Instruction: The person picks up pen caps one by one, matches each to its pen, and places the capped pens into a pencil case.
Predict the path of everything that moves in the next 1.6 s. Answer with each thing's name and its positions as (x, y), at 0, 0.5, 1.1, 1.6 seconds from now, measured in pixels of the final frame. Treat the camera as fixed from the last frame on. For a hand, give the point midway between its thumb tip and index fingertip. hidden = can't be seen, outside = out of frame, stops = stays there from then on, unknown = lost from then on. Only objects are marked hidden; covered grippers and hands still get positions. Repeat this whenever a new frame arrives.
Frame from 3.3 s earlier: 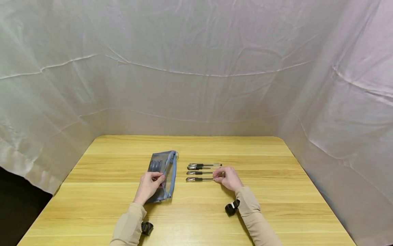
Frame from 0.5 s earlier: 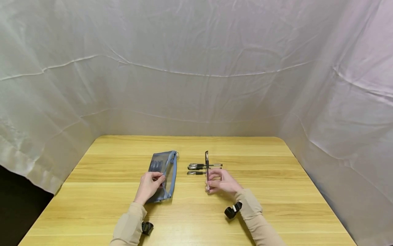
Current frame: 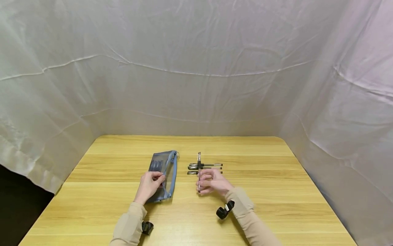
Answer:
black capped gel pen: hidden (192, 173) (181, 175) (175, 175)

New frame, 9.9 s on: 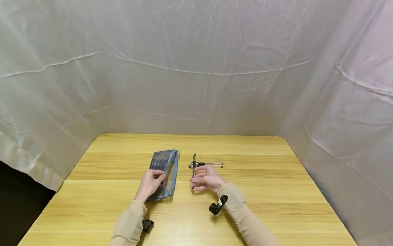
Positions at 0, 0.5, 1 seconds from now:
black capped gel pen: (193, 172) (179, 173) (170, 173)
right hand: (194, 175) (179, 176) (173, 176)

